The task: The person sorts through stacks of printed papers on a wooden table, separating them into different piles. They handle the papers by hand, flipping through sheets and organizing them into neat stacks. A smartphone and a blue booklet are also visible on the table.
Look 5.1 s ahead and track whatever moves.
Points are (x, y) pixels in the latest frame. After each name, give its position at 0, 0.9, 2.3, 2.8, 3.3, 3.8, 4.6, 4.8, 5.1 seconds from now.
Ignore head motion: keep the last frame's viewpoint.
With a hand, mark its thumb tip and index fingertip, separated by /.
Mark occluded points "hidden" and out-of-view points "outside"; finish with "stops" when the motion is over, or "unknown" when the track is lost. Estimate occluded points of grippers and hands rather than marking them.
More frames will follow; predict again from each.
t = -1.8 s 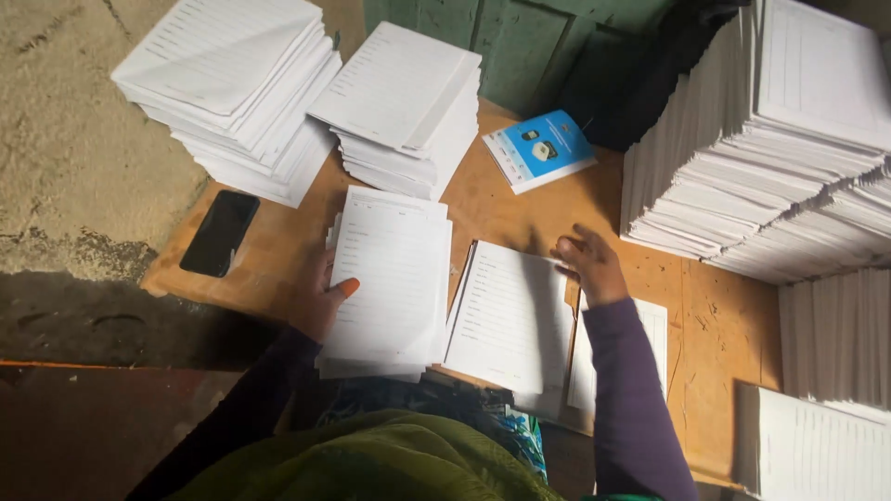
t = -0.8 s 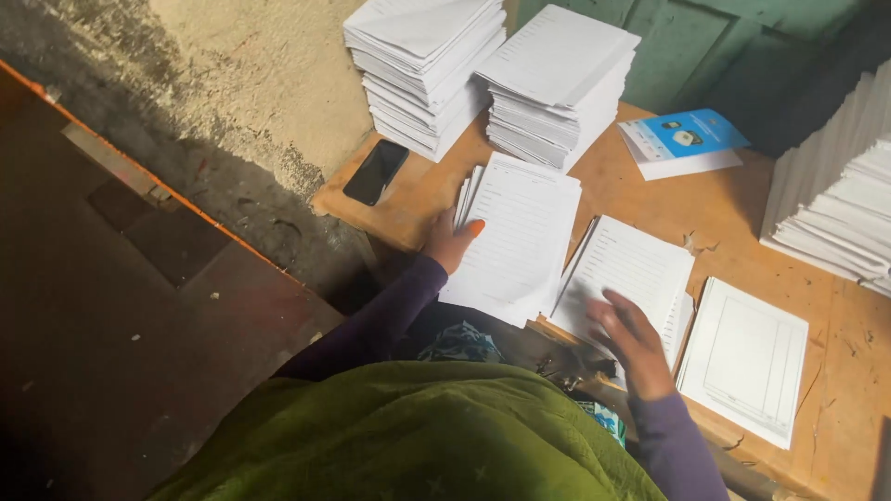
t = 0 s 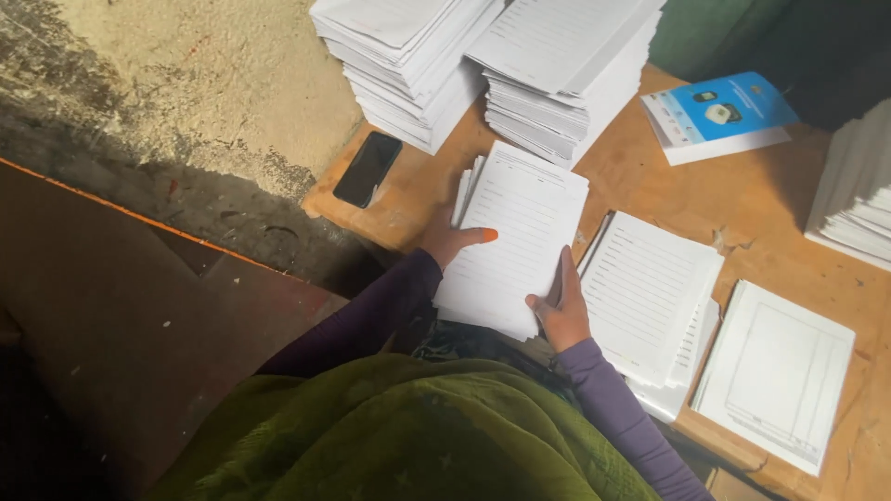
thick bundle of folded printed sheets: (512, 239) (733, 354) outside (883, 402) outside outside outside outside (829, 366)
left hand: (507, 231)/(478, 201) (711, 330)/(766, 363) outside (841, 398)/outside outside outside outside (802, 357)/(834, 295) (747, 346)/(770, 291)
right hand: (526, 289)/(568, 242) (768, 394)/(737, 333) outside (829, 431)/outside (858, 435)/outside (865, 400)/outside outside outside (867, 422)/outside

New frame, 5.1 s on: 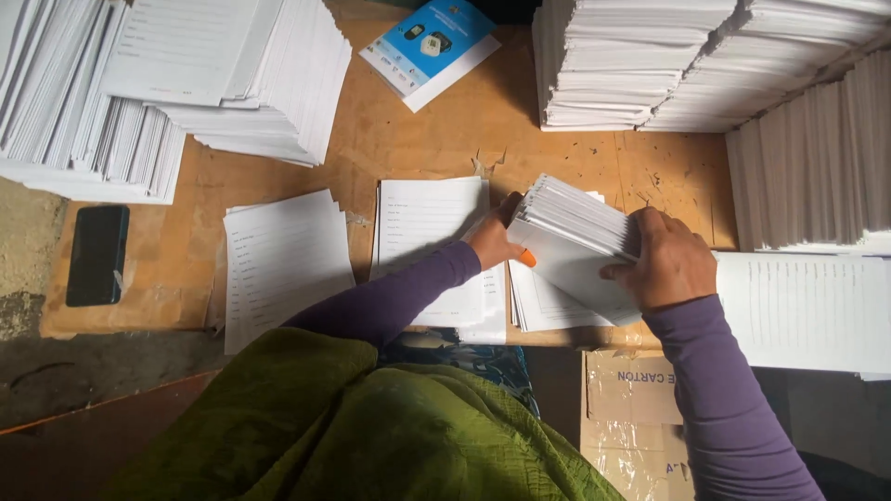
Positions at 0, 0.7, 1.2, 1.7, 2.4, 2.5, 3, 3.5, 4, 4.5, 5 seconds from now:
thick bundle of folded printed sheets: (578, 244) (628, 237) (614, 243) (609, 244) (597, 251) (601, 250) (612, 251) (617, 251) (618, 248) (615, 254) (602, 252)
left hand: (525, 254)/(522, 200) (591, 253)/(583, 194) (563, 272)/(558, 204) (571, 266)/(562, 210) (557, 279)/(553, 214) (563, 278)/(558, 215) (561, 276)/(556, 206) (550, 292)/(556, 216) (550, 294)/(559, 212) (543, 292)/(549, 208) (558, 282)/(551, 217)
right hand: (613, 277)/(635, 226) (584, 274)/(654, 242) (647, 277)/(688, 242) (634, 272)/(675, 254) (660, 300)/(675, 302) (646, 296)/(670, 295) (629, 297)/(655, 303) (615, 301)/(633, 309) (610, 305)/(625, 317) (614, 311)/(629, 317) (633, 308)/(641, 308)

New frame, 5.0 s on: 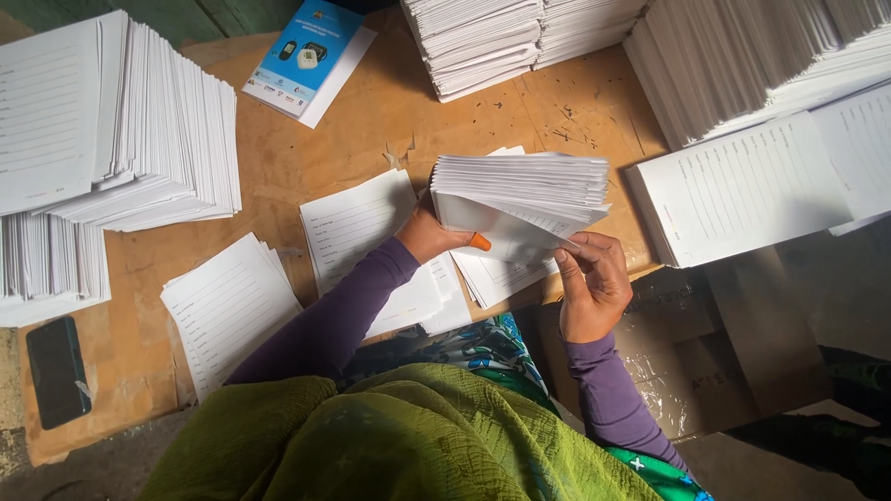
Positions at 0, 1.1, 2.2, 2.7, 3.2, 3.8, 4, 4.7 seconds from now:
thick bundle of folded printed sheets: (518, 202) (514, 202) (522, 195) (538, 185) (532, 177) (464, 124) (364, 125) (315, 148)
folded outer sheets with printed tables: hidden hidden (519, 227) (543, 228) (590, 220) (619, 218) (602, 213) (528, 183)
left hand: (493, 245)/(464, 184) (490, 241)/(467, 200) (493, 248)/(466, 182) (481, 259)/(458, 231) (481, 247)/(467, 202) (433, 140)/(411, 125) (331, 127)/(322, 120) (283, 135)/(246, 137)
right hand: (558, 247)/(565, 244) (565, 239)/(577, 231) (553, 234)/(566, 238) (571, 233)/(582, 242) (621, 219)/(644, 234) (668, 222)/(693, 234) (647, 210)/(674, 220) (565, 170)/(581, 170)

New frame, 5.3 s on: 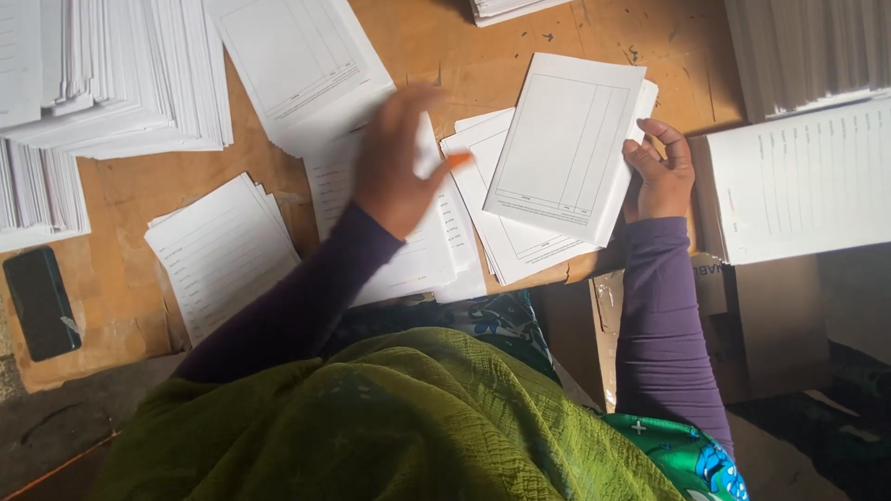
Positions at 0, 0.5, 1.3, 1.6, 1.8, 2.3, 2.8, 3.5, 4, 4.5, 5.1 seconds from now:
folded outer sheets with printed tables: (567, 147) (575, 157) (580, 166) (576, 164) (571, 156) (501, 114) (379, 54) (76, 143) (168, 152) (148, 177) (455, 200)
folded inner sheets with printed grid: hidden hidden hidden hidden (606, 196) (580, 167) (609, 161) (367, 69) (410, 136) (340, 88) (340, 88)
left hand: (457, 159)/(432, 96) (507, 223)/(524, 189) (509, 237)/(521, 197) (508, 238)/(520, 198) (506, 228)/(514, 197) (453, 182)/(457, 161) (331, 161)/(318, 129) (18, 267)/outside (99, 262)/(58, 219) (100, 278)/(67, 231) (362, 278)/(335, 232)
right hand: (628, 145)/(648, 128) (620, 158)/(642, 143) (576, 251)/(619, 165) (572, 256)/(611, 176) (575, 248)/(606, 190) (591, 214)/(601, 188) (613, 216)/(627, 172) (381, 112)/(394, 79) (406, 101)/(416, 97) (411, 117)/(444, 95) (547, 269)/(604, 219)

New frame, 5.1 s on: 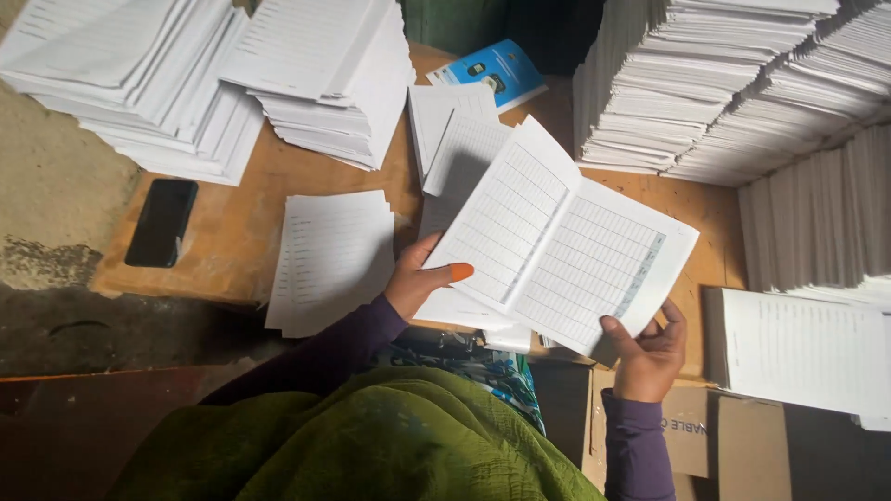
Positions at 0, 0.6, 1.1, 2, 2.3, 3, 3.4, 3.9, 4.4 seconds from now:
folded outer sheets with printed tables: (557, 244) (622, 292) (616, 282) (616, 283) (615, 281) (613, 283) (617, 280) stops
left hand: (472, 272)/(463, 235) (552, 283)/(571, 252) (554, 318)/(590, 286) (575, 263)/(598, 223) (573, 261)/(598, 224) (573, 259)/(597, 223) (576, 248)/(600, 216) (593, 230)/(608, 212) (594, 221)/(608, 212)
right hand: (602, 321)/(654, 295) (655, 369)/(715, 346) (599, 224)/(608, 209) (596, 215)/(608, 208) (597, 214)/(608, 207) (598, 216)/(614, 212) (604, 211)/(620, 207) (616, 202)/(628, 202) (615, 207)/(628, 202)

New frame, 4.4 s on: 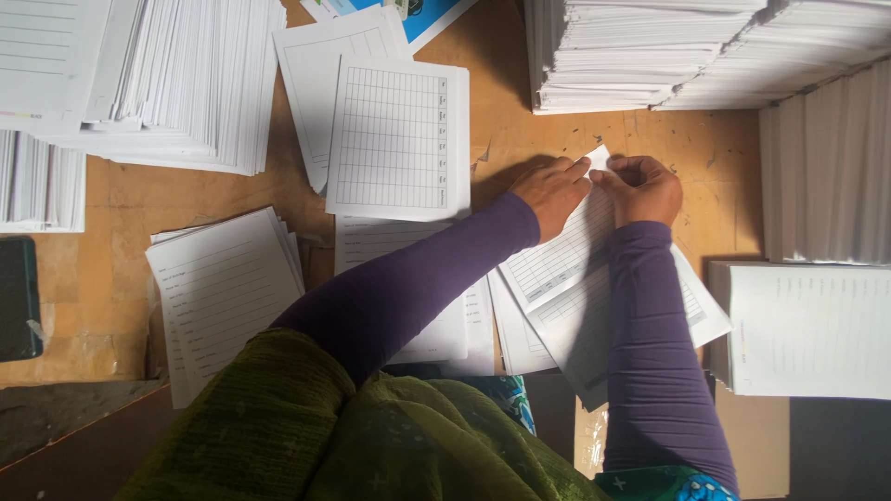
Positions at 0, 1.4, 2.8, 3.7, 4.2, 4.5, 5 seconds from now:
folded outer sheets with printed tables: (601, 276) (616, 270) (616, 275) (605, 277) (608, 274) (621, 274) (608, 274)
left hand: (565, 204)/(582, 190) (560, 177)/(589, 180) (599, 185)/(615, 176) (566, 192)/(605, 193) (556, 195)/(580, 192) (541, 185)/(566, 194) (523, 187)/(534, 177)
right hand: (594, 176)/(611, 167) (490, 279)/(491, 236) (502, 273)/(508, 250) (560, 329)/(520, 294) (561, 371)/(543, 333) (517, 245)/(563, 213) (580, 294)/(660, 282)

